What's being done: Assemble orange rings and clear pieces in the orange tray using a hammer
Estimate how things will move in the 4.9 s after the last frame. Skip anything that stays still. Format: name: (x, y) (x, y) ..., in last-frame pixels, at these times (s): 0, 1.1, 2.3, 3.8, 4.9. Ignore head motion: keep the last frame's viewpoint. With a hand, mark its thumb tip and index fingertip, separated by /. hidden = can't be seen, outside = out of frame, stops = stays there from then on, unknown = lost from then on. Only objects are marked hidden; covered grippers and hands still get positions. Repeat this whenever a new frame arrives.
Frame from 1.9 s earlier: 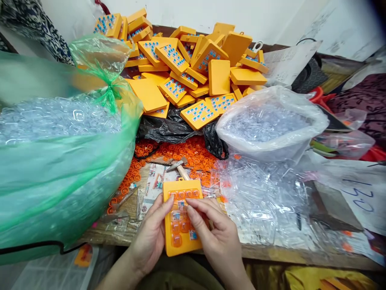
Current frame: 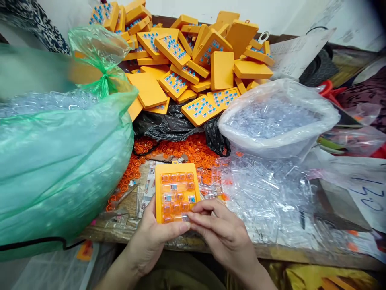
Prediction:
orange tray with blue switches: (177, 196) (185, 203) (183, 201) hidden hidden
clear plastic strip: (178, 187) (183, 191) (185, 199) hidden hidden
clear plastic strip: (179, 217) (184, 224) (191, 226) hidden hidden
small clear plastic piece: hidden (248, 128) (203, 206) hidden hidden
left hand: (189, 222)/(179, 187) (194, 221)/(174, 188) (187, 214)/(178, 201) unknown
right hand: (195, 220)/(185, 214) (246, 120)/(247, 118) (209, 209)/(209, 207) unknown

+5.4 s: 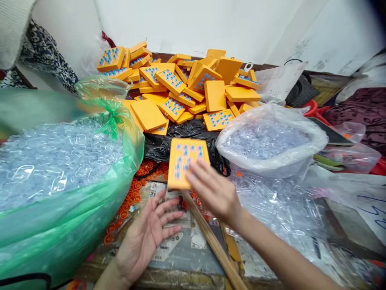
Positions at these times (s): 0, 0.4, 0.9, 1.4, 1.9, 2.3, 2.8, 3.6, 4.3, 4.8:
orange tray with blue switches: (188, 164) (168, 249) (190, 241) (189, 236) (185, 233) (188, 232) stops
wooden-handled hammer: (207, 231) (201, 222) (234, 235) (214, 242) (215, 240) (218, 236) (227, 240) (217, 243) (213, 233) (213, 234)
orange ring: hidden hidden hidden hidden hidden hidden hidden (177, 217) (181, 215) (166, 208)
left hand: (157, 197)/(168, 191) (166, 222)/(147, 202) (189, 244)/(164, 207) (184, 197)/(190, 200) (174, 191)/(182, 187) (169, 204)/(176, 194) (166, 222)/(167, 196) (171, 213)/(174, 200) (180, 218)/(185, 220) (160, 215)/(167, 208)
right hand: (198, 184)/(187, 174) (209, 235)/(200, 213) (216, 253)/(217, 241) (198, 267)/(208, 245) (200, 263)/(210, 253) (200, 256)/(206, 243) (219, 256)/(218, 249) (219, 264)/(216, 235) (204, 249)/(209, 222) (205, 249)/(209, 222)

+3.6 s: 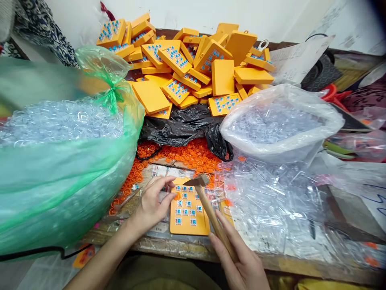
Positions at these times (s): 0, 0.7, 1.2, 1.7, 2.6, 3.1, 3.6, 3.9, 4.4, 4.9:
wooden-handled hammer: (214, 220) (211, 212) (211, 213) (206, 220) (209, 221) (215, 218) (223, 214) (225, 216) (215, 217) (226, 215)
orange ring: (177, 196) (181, 194) (166, 188) (180, 187) stops
orange ring: hidden hidden hidden hidden hidden hidden (167, 178) (185, 186) stops
left hand: (172, 192)/(174, 180) (180, 196)/(184, 198) (161, 193)/(168, 188) (177, 188)/(180, 167) (178, 190)/(175, 163) (172, 175)/(174, 164) (164, 179)/(168, 180) (182, 186)/(187, 171) (185, 188)/(186, 166) (170, 163)/(172, 161)
right hand: (215, 236)/(214, 212) (202, 224)/(208, 202) (202, 224)/(208, 202) (210, 236)/(205, 211) (214, 235)/(207, 210) (216, 229)/(214, 209) (222, 224)/(225, 203) (225, 234)/(225, 208) (224, 238)/(216, 209) (225, 230)/(227, 207)

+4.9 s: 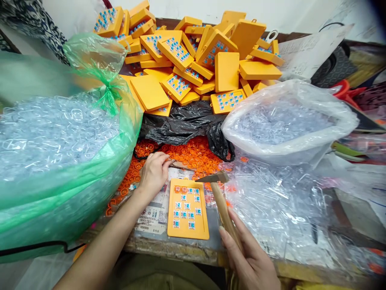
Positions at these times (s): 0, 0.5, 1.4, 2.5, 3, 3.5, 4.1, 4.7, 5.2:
wooden-handled hammer: (226, 218) (225, 224) (231, 224) (232, 224) (237, 233) (240, 228) (238, 227) (231, 231) (232, 237)
orange ring: hidden (168, 177) (191, 191) stops
orange ring: hidden hidden hidden (166, 186) (199, 192) stops
orange ring: hidden hidden hidden hidden hidden hidden hidden (161, 182) (199, 198)
left hand: (169, 163)/(172, 161) (168, 178)/(174, 173) (175, 164)/(178, 159) (164, 187)/(168, 185) (196, 194)/(201, 176) (196, 193)/(202, 174) (190, 163)/(195, 161) (158, 186)/(165, 180) (197, 200)/(207, 175)
right hand: (225, 234)/(227, 210) (223, 237)/(223, 215) (230, 238)/(229, 217) (232, 242)/(235, 217) (235, 245)/(235, 222) (236, 238)/(235, 214) (233, 233)/(236, 214) (228, 242)/(231, 220) (235, 253)/(232, 229)

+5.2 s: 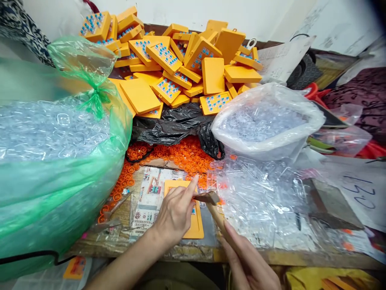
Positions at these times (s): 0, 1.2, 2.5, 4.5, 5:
wooden-handled hammer: (226, 232) (234, 224) (223, 238) hidden hidden
orange ring: hidden (159, 177) (183, 208) hidden hidden
left hand: (191, 199)/(200, 174) (160, 176)/(163, 176) (179, 203)/(178, 184) (173, 218)/(168, 190) (176, 218)/(171, 188)
right hand: (229, 247)/(226, 224) (229, 232)/(233, 211) (222, 251)/(219, 225) unknown

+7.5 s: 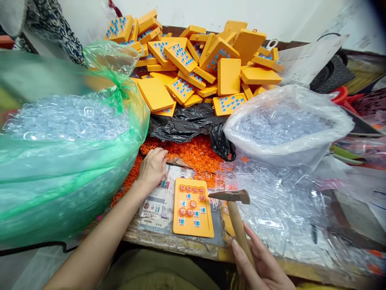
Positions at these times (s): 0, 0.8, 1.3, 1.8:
orange ring: hidden (171, 174) (197, 212) (197, 213)
left hand: (166, 159)/(170, 156) (171, 179)/(176, 174) (192, 213)/(203, 195) (172, 160)/(175, 159)

